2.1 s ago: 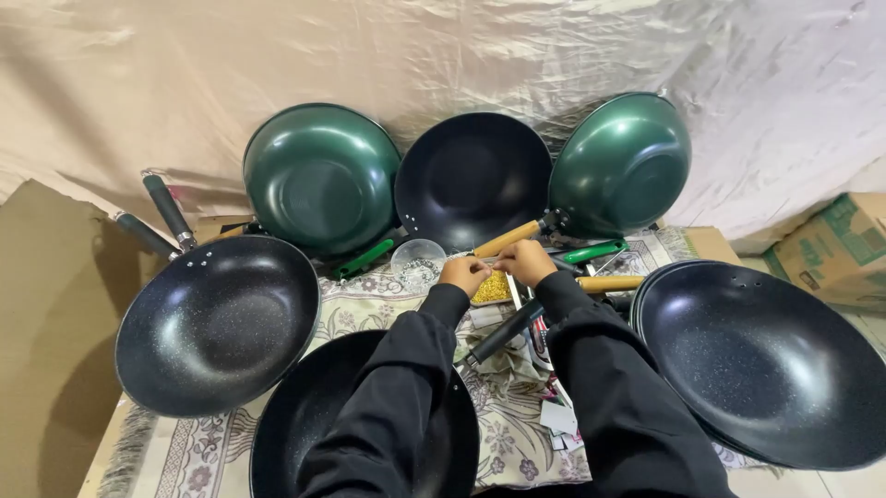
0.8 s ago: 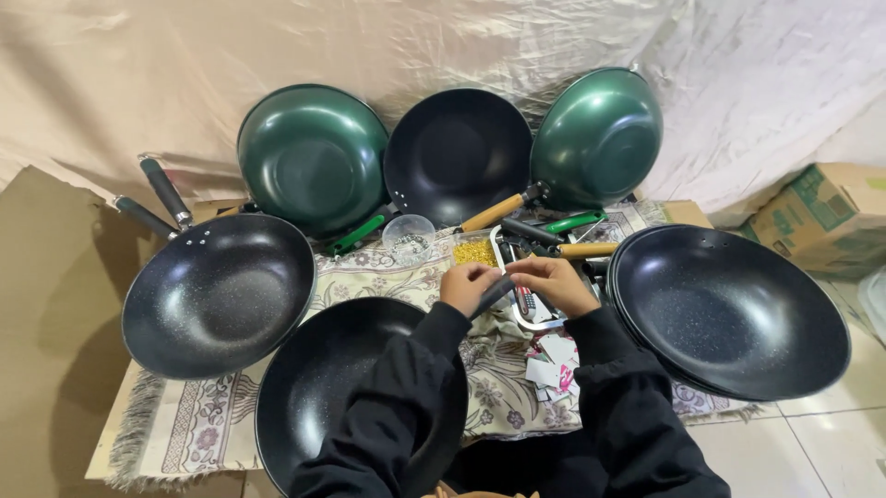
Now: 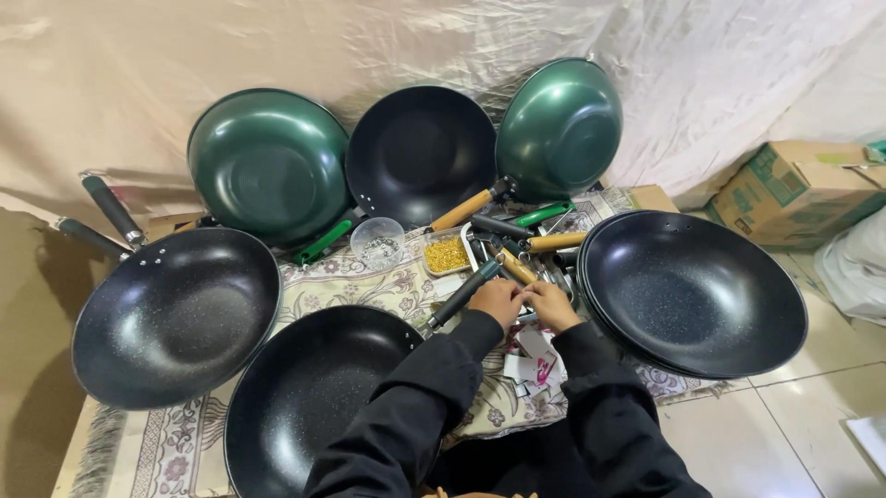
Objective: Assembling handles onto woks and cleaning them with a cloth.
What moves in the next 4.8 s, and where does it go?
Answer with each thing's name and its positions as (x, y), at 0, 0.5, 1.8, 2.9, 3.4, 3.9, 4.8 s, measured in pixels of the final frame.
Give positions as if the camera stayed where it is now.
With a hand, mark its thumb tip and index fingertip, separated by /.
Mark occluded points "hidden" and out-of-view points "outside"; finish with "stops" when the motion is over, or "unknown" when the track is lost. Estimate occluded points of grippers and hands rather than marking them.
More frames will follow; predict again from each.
left hand: (524, 296)/(518, 298) (514, 303)/(515, 301) (463, 309)/(463, 303) (471, 314)/(470, 302) (469, 313)/(468, 297) (468, 311)/(467, 290) (449, 296)/(451, 284)
right hand: (521, 291)/(520, 290) (525, 306)/(528, 311) (479, 297)/(458, 280) (467, 292)/(467, 292) (465, 294)/(467, 295) (467, 295)/(468, 296) (458, 300)/(456, 293)

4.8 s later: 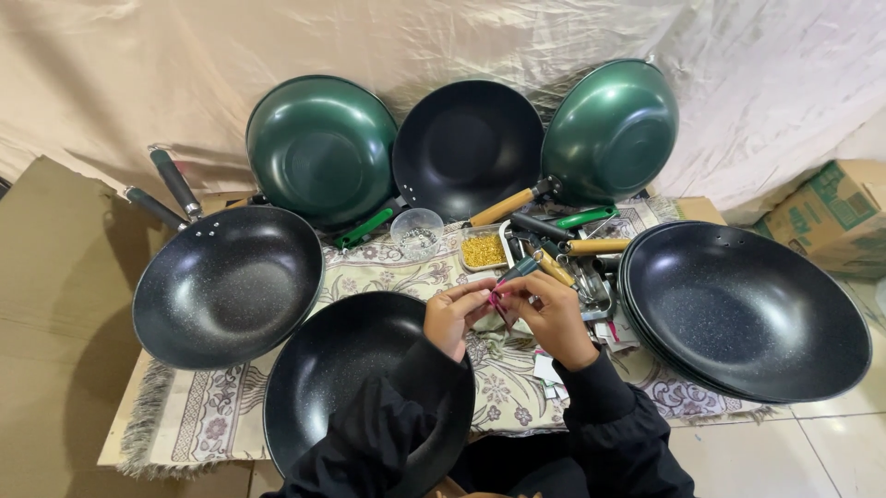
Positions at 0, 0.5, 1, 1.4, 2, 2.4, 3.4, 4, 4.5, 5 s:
left hand: (490, 291)/(491, 280) (484, 286)/(477, 275) (475, 280)/(469, 272) (472, 275)/(463, 271) (504, 293)/(495, 275) (506, 290)/(500, 275) (521, 259)/(522, 250) (534, 253)/(529, 255) stops
right hand: (500, 296)/(499, 289) (499, 300)/(499, 295) (502, 301)/(499, 297) (507, 296)/(510, 290) (511, 294)/(521, 289) (509, 294)/(511, 284) (543, 257)/(546, 254) (540, 256)/(541, 255) stops

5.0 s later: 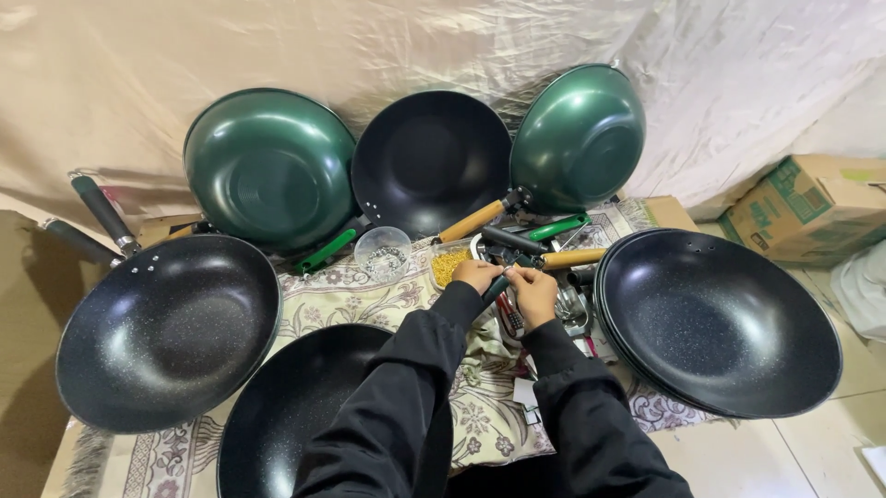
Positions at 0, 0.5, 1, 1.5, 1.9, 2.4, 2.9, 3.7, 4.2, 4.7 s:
left hand: (504, 269)/(497, 270) (506, 270)/(504, 264) (501, 266)/(499, 265) (502, 255)/(504, 254) (506, 259)/(507, 254) (506, 263)/(497, 246) (504, 269)/(499, 251) (502, 269)/(497, 255) (504, 273)/(503, 260) (506, 273)/(509, 269)
right hand: (507, 271)/(508, 271) (508, 272)/(511, 271) (508, 274)/(512, 272) (509, 268)/(520, 259) (512, 262)/(523, 261) (512, 268)/(524, 254) (507, 271)/(514, 259) (507, 270)/(509, 267) stops

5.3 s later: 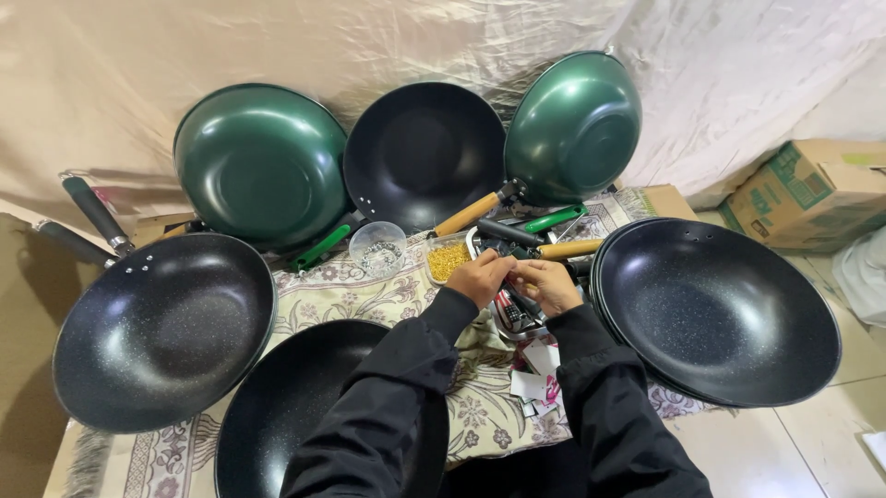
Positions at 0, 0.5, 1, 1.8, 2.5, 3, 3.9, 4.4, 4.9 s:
pink and white hang tag: hidden hidden (510, 271) (514, 272) (514, 276) (498, 300) hidden hidden hidden
off-white cleaning cloth: (480, 335) (480, 335) (480, 335) (480, 335) (480, 335) (480, 335) (462, 348) (488, 282) (431, 319)
left hand: (507, 262)/(513, 261) (508, 263)/(511, 267) (508, 261)/(511, 258) (507, 262)/(498, 265) (504, 258)/(496, 261) (472, 304)/(465, 295) (451, 331)/(449, 304) (453, 333)/(451, 306) (409, 313)/(426, 302)
right hand: (509, 265)/(510, 265) (507, 266)/(508, 266) (508, 263)/(510, 259) (510, 262)/(511, 261) (512, 259)/(513, 257) (506, 292)/(509, 289) (471, 338)/(466, 324) (503, 278)/(503, 259) (442, 321)/(442, 314)

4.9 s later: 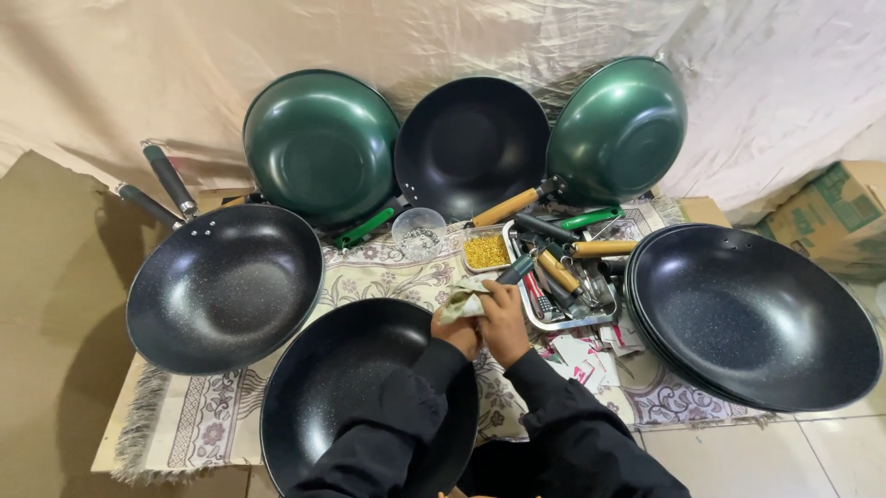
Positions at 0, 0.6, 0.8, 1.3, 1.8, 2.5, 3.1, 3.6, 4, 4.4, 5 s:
black speckled wok with dark green-tipped handle: (370, 397) (367, 397) (368, 398) (368, 394) (368, 396) (375, 389) (408, 370) stops
off-white cleaning cloth: (467, 300) (520, 250) (487, 277) (492, 275) (510, 253) (497, 284) (513, 288) (504, 282) (451, 291) (428, 371) (427, 373)
left hand: (441, 297)/(459, 287) (481, 317)/(481, 291) (479, 319)/(473, 303) (480, 319)/(477, 301) (478, 316)/(479, 292) (489, 315)/(485, 291) (447, 290)/(453, 269) (444, 291)/(451, 266) (429, 295)/(450, 266) (426, 300)/(449, 265) (462, 416)/(468, 378)
right hand: (475, 305)/(476, 298) (531, 262)/(531, 252) (494, 287)/(496, 278) (494, 284)/(499, 278) (508, 264)/(515, 258) (510, 290)/(501, 281) (526, 275)/(518, 269) (504, 291)/(500, 284) (453, 316)/(445, 297) (441, 403)/(407, 367) (515, 286)/(499, 284)

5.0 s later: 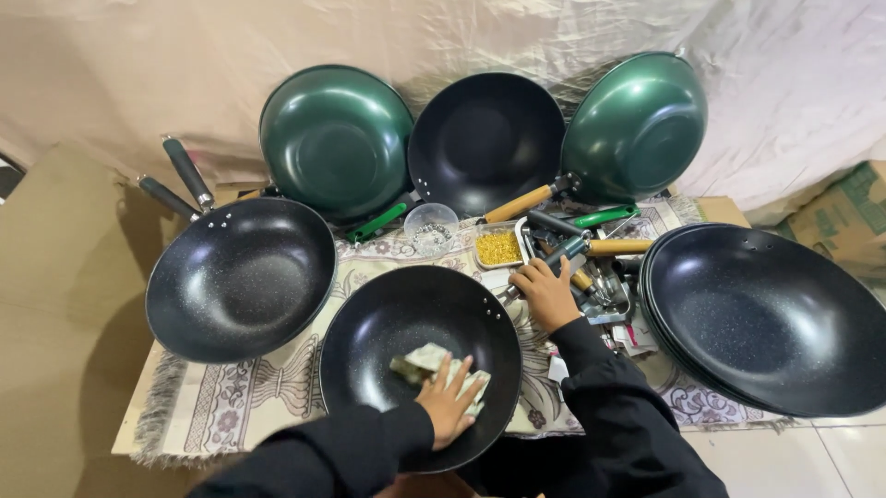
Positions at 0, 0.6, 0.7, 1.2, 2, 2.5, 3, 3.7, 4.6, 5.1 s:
black speckled wok with dark green-tipped handle: (421, 368) (426, 363) (425, 360) (427, 339) (430, 338) stops
off-white cleaning cloth: (440, 372) (431, 273) (412, 267) (360, 312) (474, 326) (426, 275) (482, 284) (413, 376) (437, 265) (482, 281)
left hand: (474, 416)/(481, 379) (464, 309)/(485, 284) (439, 296)/(459, 271) (407, 339)/(385, 295) (477, 358)/(505, 335) (461, 294)/(438, 255) (502, 296)/(486, 256) (421, 409)/(428, 391) (469, 284)/(445, 238) (487, 304)/(502, 263)
right hand: (530, 287)/(514, 284) (521, 286)/(516, 278) (521, 287)/(516, 277) (537, 274)/(525, 273) (546, 275)/(526, 270) (547, 278)/(528, 270) stops

